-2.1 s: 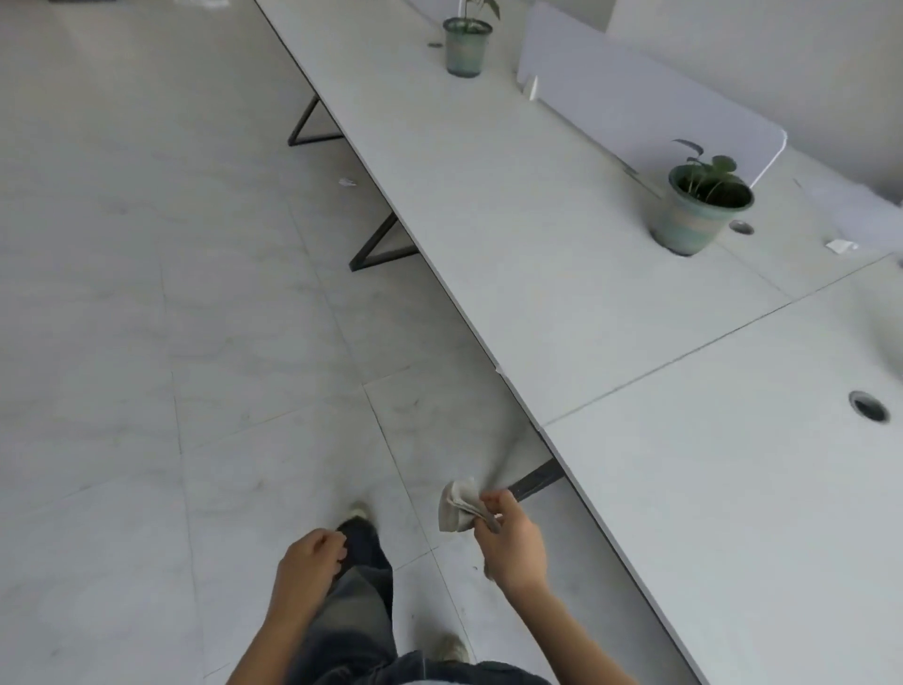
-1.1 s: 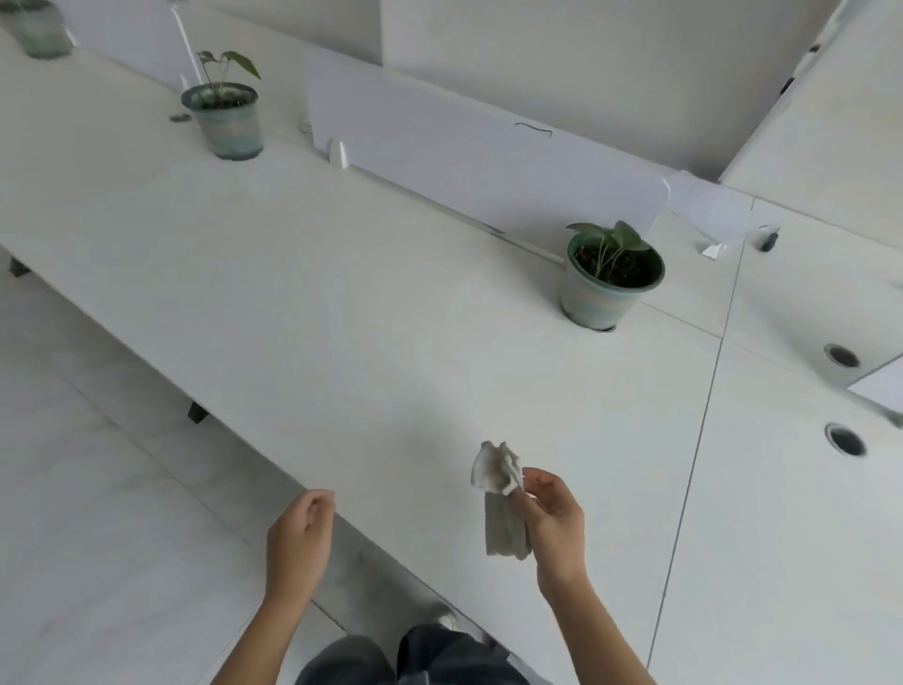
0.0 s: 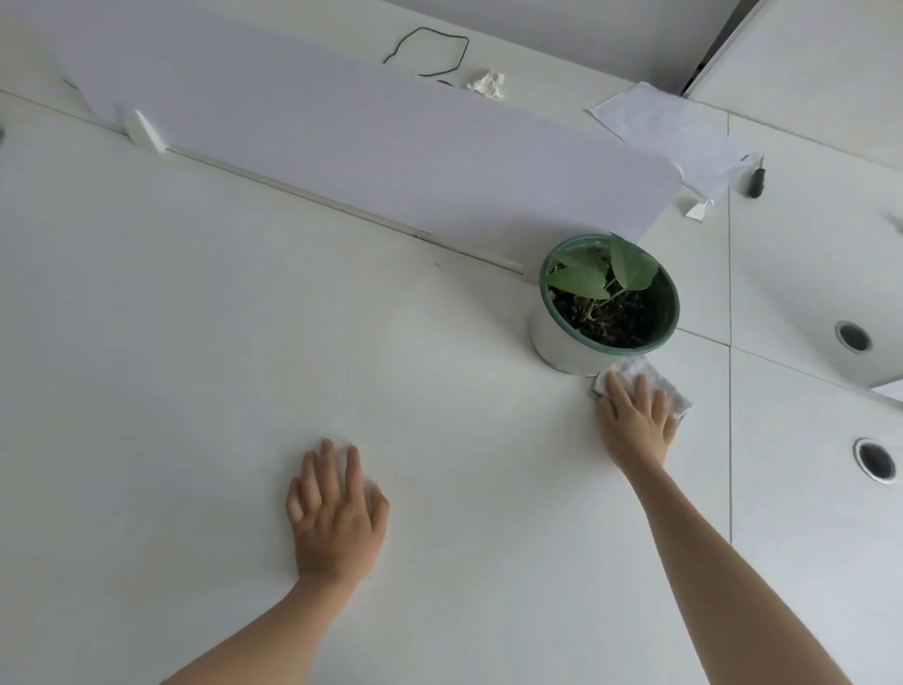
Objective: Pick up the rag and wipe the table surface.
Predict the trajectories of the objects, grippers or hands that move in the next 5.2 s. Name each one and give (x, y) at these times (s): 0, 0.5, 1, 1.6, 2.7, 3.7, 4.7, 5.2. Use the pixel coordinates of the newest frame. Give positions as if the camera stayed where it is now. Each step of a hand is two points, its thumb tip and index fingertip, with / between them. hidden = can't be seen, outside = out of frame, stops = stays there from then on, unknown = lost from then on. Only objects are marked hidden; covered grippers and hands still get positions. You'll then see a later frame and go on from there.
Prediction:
grey rag: (645, 387) (473, 336) (544, 390) (564, 421) outside outside outside outside
left hand: (369, 489)/(346, 460) (367, 483)/(346, 450) (368, 485)/(344, 448) (370, 492)/(353, 460) (252, 613)/(269, 557) outside outside outside
right hand: (605, 399)/(608, 373) (450, 366)/(455, 334) (515, 422)/(524, 397) (535, 447)/(533, 421) outside outside outside outside

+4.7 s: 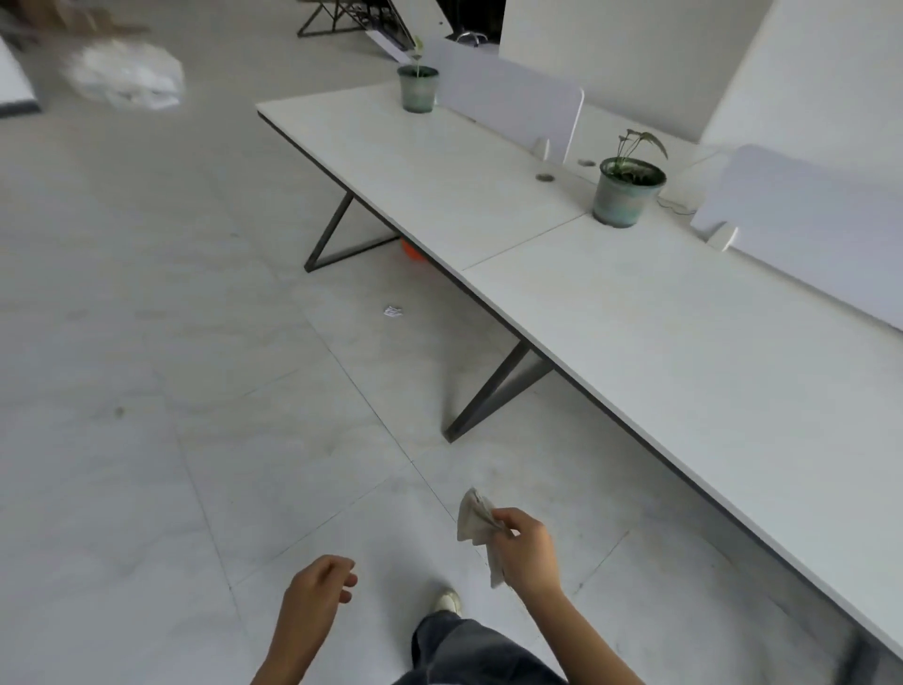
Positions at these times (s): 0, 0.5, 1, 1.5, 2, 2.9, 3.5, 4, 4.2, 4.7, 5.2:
grey rag: (480, 528) (456, 403) (423, 290) (441, 258) (614, 230) (541, 222) (577, 193) (533, 212) (573, 224) (554, 213) (555, 225)
left hand: (347, 564)/(359, 573) (368, 422)/(379, 426) (368, 257)/(372, 267) (409, 243)/(410, 248) (493, 202)/(486, 212) (489, 222)/(484, 216) (490, 218)/(487, 213) (489, 223)/(486, 214) (489, 223)/(486, 214) (489, 225)/(486, 220) (493, 220)/(488, 227)
right hand: (499, 537)/(480, 522) (474, 413)/(456, 397) (436, 301)/(424, 284) (449, 269)/(442, 251) (617, 228)/(617, 230) (521, 223)/(529, 226) (569, 187)/(583, 187) (521, 212)/(529, 212) (559, 218)/(579, 227) (544, 207)/(567, 208) (543, 230)/(560, 218)

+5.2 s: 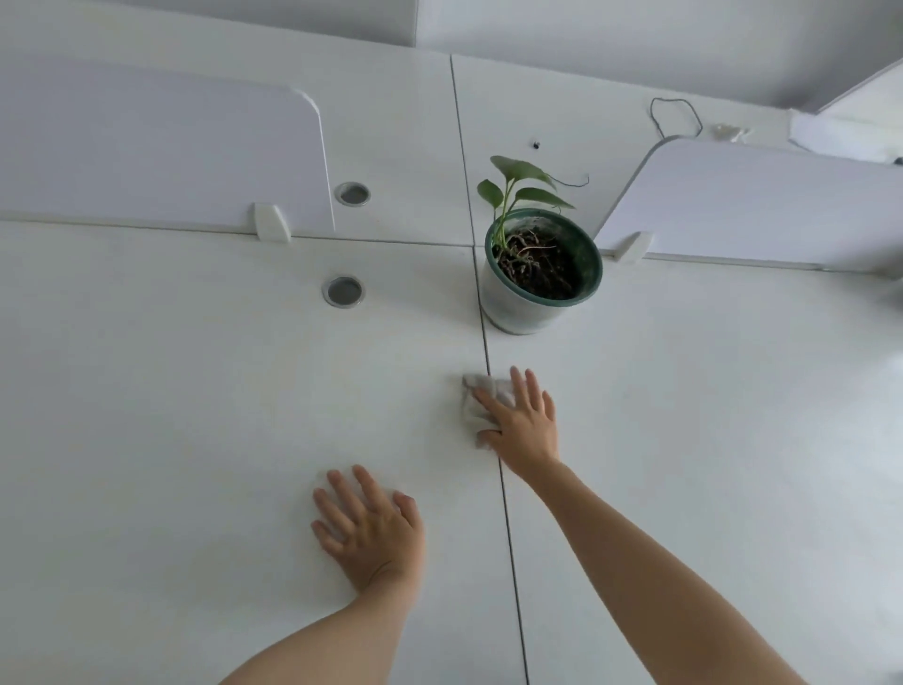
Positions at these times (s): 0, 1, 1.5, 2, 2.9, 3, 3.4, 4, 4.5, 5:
grey rag: (487, 404) (616, 583) (705, 663) outside outside outside outside outside outside outside
left hand: (400, 499)/(372, 486) (398, 499)/(356, 470) (348, 633)/(359, 599) outside outside outside outside outside outside outside
right hand: (479, 429)/(476, 381) (628, 577)/(605, 551) (702, 650)/(712, 640) outside outside outside outside outside outside outside

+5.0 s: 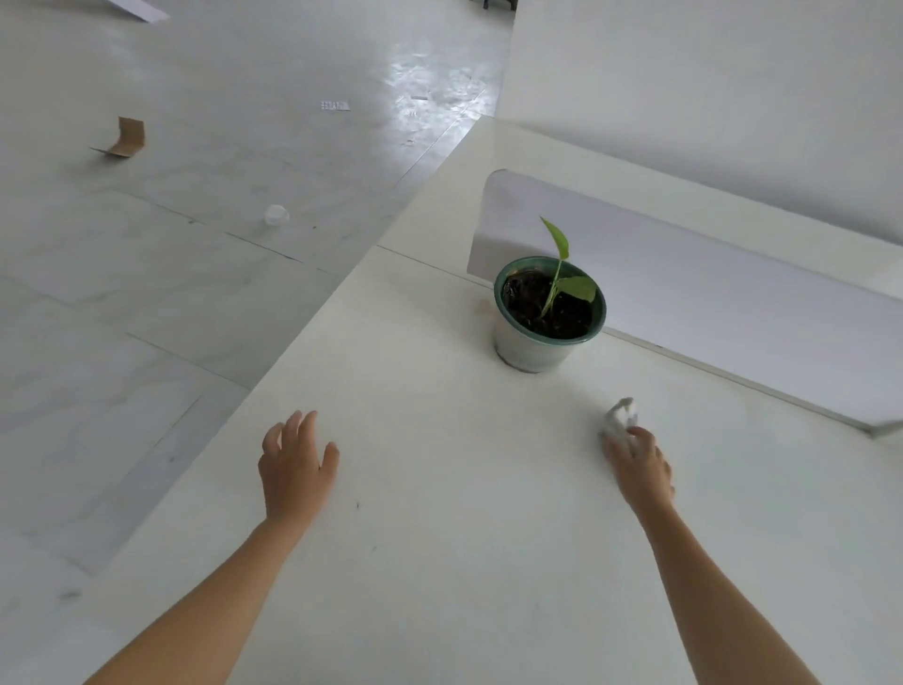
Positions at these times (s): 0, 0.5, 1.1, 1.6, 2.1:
grey rag: (621, 425) (483, 395) (411, 383) (607, 432) (395, 402)
right hand: (611, 439)/(631, 430) (453, 408)/(472, 386) (384, 397)/(391, 386) (575, 414)/(603, 400) (357, 420)/(363, 418)

